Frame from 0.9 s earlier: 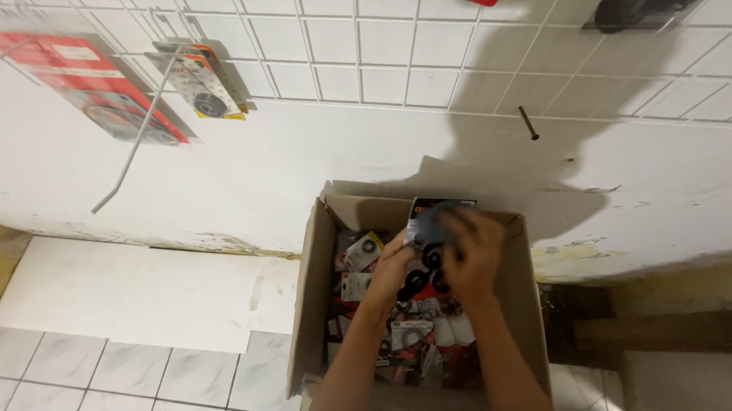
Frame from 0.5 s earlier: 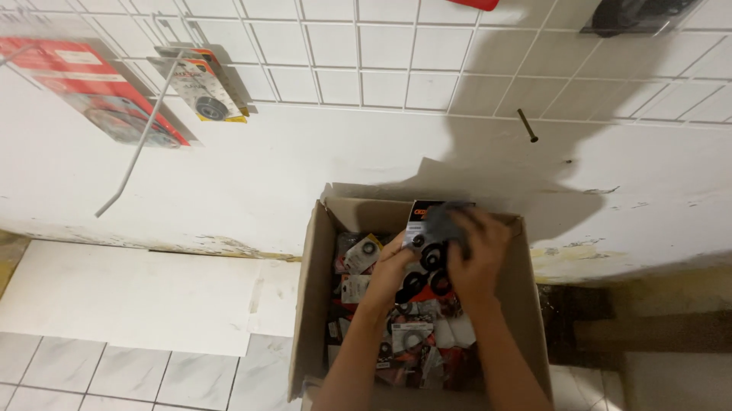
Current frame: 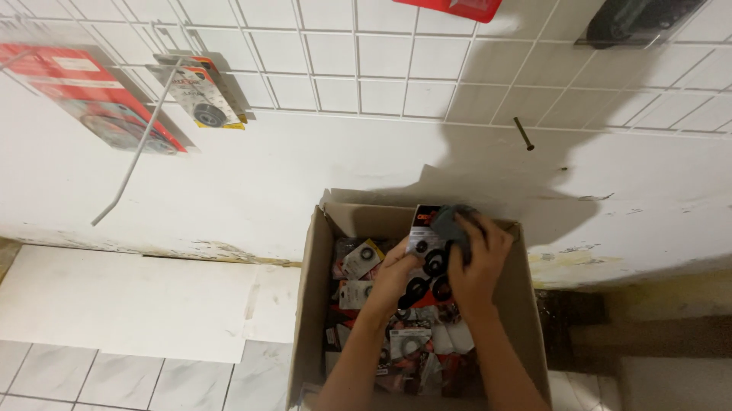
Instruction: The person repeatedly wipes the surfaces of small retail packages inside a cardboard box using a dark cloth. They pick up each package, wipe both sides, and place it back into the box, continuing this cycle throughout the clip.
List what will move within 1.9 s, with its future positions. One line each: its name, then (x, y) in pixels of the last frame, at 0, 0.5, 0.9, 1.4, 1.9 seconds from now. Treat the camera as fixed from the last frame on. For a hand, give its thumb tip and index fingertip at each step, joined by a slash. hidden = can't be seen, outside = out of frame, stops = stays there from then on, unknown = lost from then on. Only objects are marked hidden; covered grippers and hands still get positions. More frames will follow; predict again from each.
black-topped blister pack of rubber seals: (435, 258) (440, 256) (421, 247) (416, 239) (410, 235)
dark gray cloth: (453, 229) (418, 244) (418, 240) (414, 254) (420, 248)
left hand: (421, 260)/(424, 228) (426, 263)/(430, 230) (400, 240)/(398, 222) (383, 224)/(385, 221) (376, 227)/(402, 221)
right hand: (454, 244)/(450, 221) (439, 256)/(428, 231) (443, 254)/(426, 230) (430, 269)/(404, 256) (430, 261)/(415, 246)

